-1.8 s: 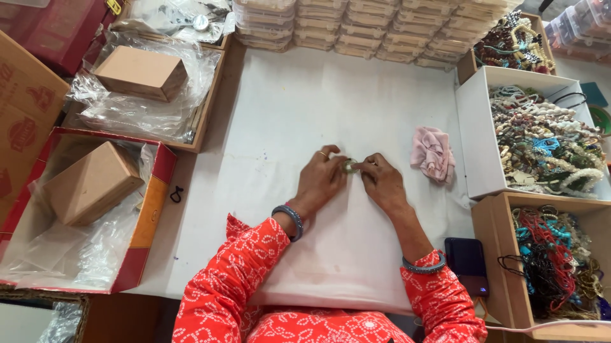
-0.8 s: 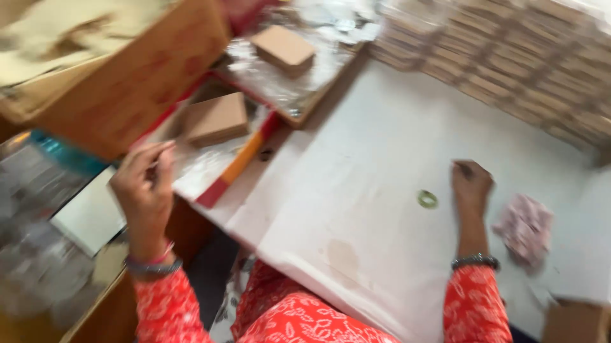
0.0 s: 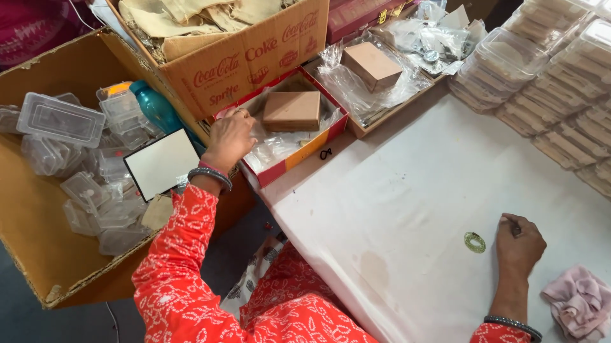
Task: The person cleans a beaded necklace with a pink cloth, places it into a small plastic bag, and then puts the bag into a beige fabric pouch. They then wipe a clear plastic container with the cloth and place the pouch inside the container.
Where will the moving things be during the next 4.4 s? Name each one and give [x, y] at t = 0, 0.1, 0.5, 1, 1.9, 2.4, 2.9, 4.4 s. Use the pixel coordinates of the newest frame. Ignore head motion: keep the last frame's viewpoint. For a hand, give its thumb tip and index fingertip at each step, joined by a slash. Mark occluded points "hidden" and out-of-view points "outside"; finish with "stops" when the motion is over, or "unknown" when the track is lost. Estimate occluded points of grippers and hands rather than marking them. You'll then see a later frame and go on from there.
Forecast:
small clear plastic bag: hidden hidden [356, 146] [443, 219] [442, 231] [451, 227] [442, 232] [441, 235]
left hand: [256, 138]/[253, 125] [255, 139]/[252, 127] [343, 143]/[345, 146] [443, 210]/[442, 216] [439, 243]/[457, 209] [452, 235]/[458, 213] [445, 228]/[443, 227] [442, 246]/[461, 217]
right hand: [505, 219]/[504, 218] [505, 218]/[505, 217] [491, 217]/[492, 212] [455, 230]/[450, 223] [447, 237]/[436, 234] [455, 236]/[454, 235] [443, 233]/[447, 226] [453, 243]/[451, 234]

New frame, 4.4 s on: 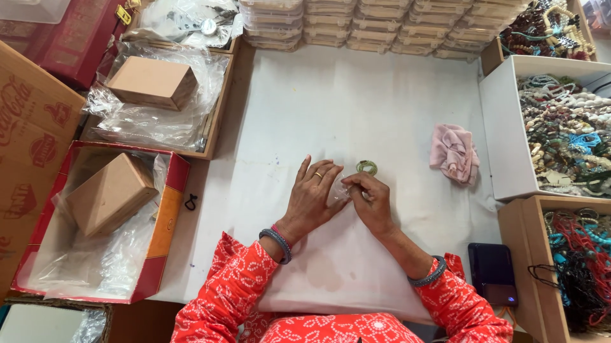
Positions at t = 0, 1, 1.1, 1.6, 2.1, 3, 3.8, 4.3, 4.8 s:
green beaded necklace coil: [367, 168] [367, 168] [367, 168] [367, 168] [364, 170] [372, 167] [338, 179] [325, 186] [342, 188]
small clear plastic bag: [340, 191] [341, 178] [340, 179] [340, 176] [339, 180] [339, 180] [333, 182] [328, 185] [342, 184]
left hand: [347, 199]/[340, 166] [342, 195]/[338, 161] [340, 194]/[337, 162] [346, 191]/[333, 159] [346, 192]/[334, 162] [346, 195]/[334, 160] [346, 196]/[335, 161] [345, 192]/[333, 154] [333, 177]/[339, 172]
right hand: [353, 187]/[346, 182] [339, 192]/[336, 188] [338, 193]/[335, 187] [374, 164]/[377, 158] [374, 166]/[371, 158] [380, 164]/[374, 162] [344, 179]/[343, 170] [342, 181]/[343, 159] [358, 172]/[355, 160]

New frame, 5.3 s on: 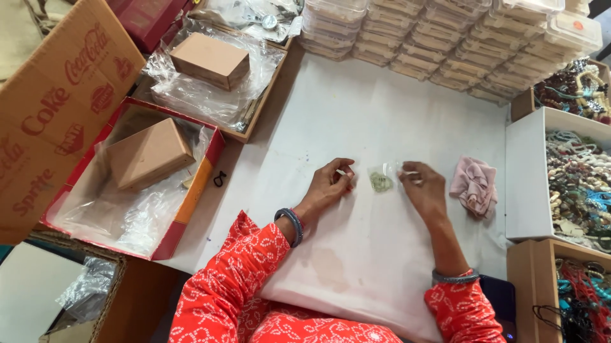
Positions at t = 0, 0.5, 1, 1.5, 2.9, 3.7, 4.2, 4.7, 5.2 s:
left hand: [351, 174]/[353, 163] [330, 168]/[324, 144] [27, 131]/[20, 123] outside outside outside outside outside outside
right hand: [402, 171]/[406, 163] [342, 165]/[340, 153] [333, 177]/[330, 164] [337, 177]/[334, 165] stops

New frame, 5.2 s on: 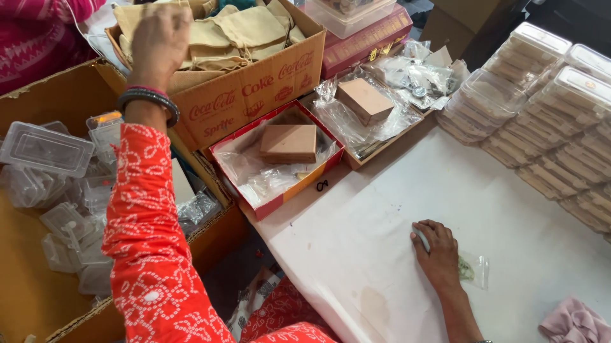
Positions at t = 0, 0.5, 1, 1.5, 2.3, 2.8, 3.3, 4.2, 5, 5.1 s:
beige fabric pouch: hidden hidden hidden hidden [173, 44] hidden hidden [403, 107] [427, 224] [429, 224]
left hand: [197, 19]/[193, 24] [188, 82]/[186, 72] [174, 56]/[170, 50] [178, 76]/[187, 62] [164, 42]/[164, 37] unknown
right hand: [413, 236]/[415, 224] [414, 236]/[415, 225] [414, 236]/[415, 225] [414, 236]/[415, 225] [415, 237]/[415, 226] [415, 238]/[416, 227] [415, 236]/[416, 226] [408, 242]/[410, 233] [470, 280]/[481, 281] [475, 278]/[485, 280]

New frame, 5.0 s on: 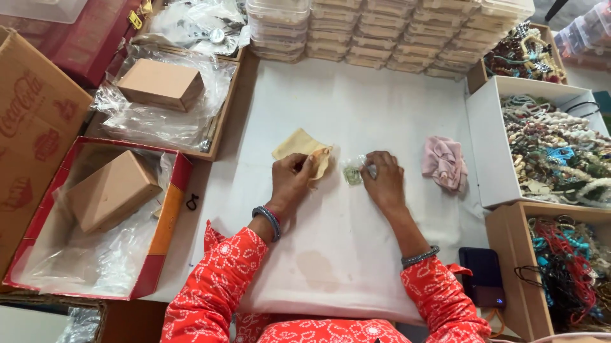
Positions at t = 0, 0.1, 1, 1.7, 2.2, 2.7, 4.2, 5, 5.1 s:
green beaded necklace coil: [352, 174] [353, 173] [360, 166] [319, 174] [326, 174] hidden hidden hidden hidden
small clear plastic bag: [355, 171] [356, 169] [358, 164] [318, 173] [325, 173] [333, 176] hidden hidden hidden
beige fabric pouch: [302, 152] [303, 152] [301, 154] [301, 153] [301, 153] [306, 156] [313, 165] [353, 164] [367, 170]
left hand: [312, 158]/[312, 160] [315, 161]/[314, 163] [315, 164]/[313, 167] [318, 167]/[316, 165] [322, 168]/[318, 168] [321, 169]/[318, 168] [290, 147]/[290, 135] [319, 166]/[313, 137] [321, 167]/[314, 138]
right hand: [362, 168]/[369, 162] [364, 164]/[372, 160] [360, 165]/[364, 159] [331, 179]/[336, 175] [333, 178]/[334, 171] [341, 179]/[342, 172] [343, 182]/[336, 175] [375, 161]/[387, 144] [383, 160]/[396, 144]

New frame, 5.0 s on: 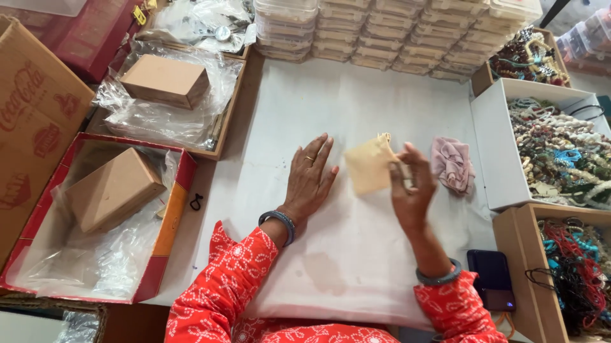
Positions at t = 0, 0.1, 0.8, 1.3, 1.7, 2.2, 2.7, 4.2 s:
beige fabric pouch: [369, 166] [385, 172] [360, 180] [354, 175] [347, 188] [353, 186] [350, 175] [363, 154]
left hand: [335, 167]/[329, 137] [337, 168]/[330, 138] [351, 183]/[349, 178] [344, 172]/[341, 179] [329, 168]/[343, 167] [346, 180]/[343, 180] [338, 166]/[340, 171] outside
right hand: [392, 163]/[405, 146] [403, 162]/[417, 146] [380, 165]/[384, 148] [361, 179]/[360, 168] [364, 187]/[357, 179] [368, 177]/[366, 165] [361, 178]/[370, 151] [352, 148]/[355, 136]

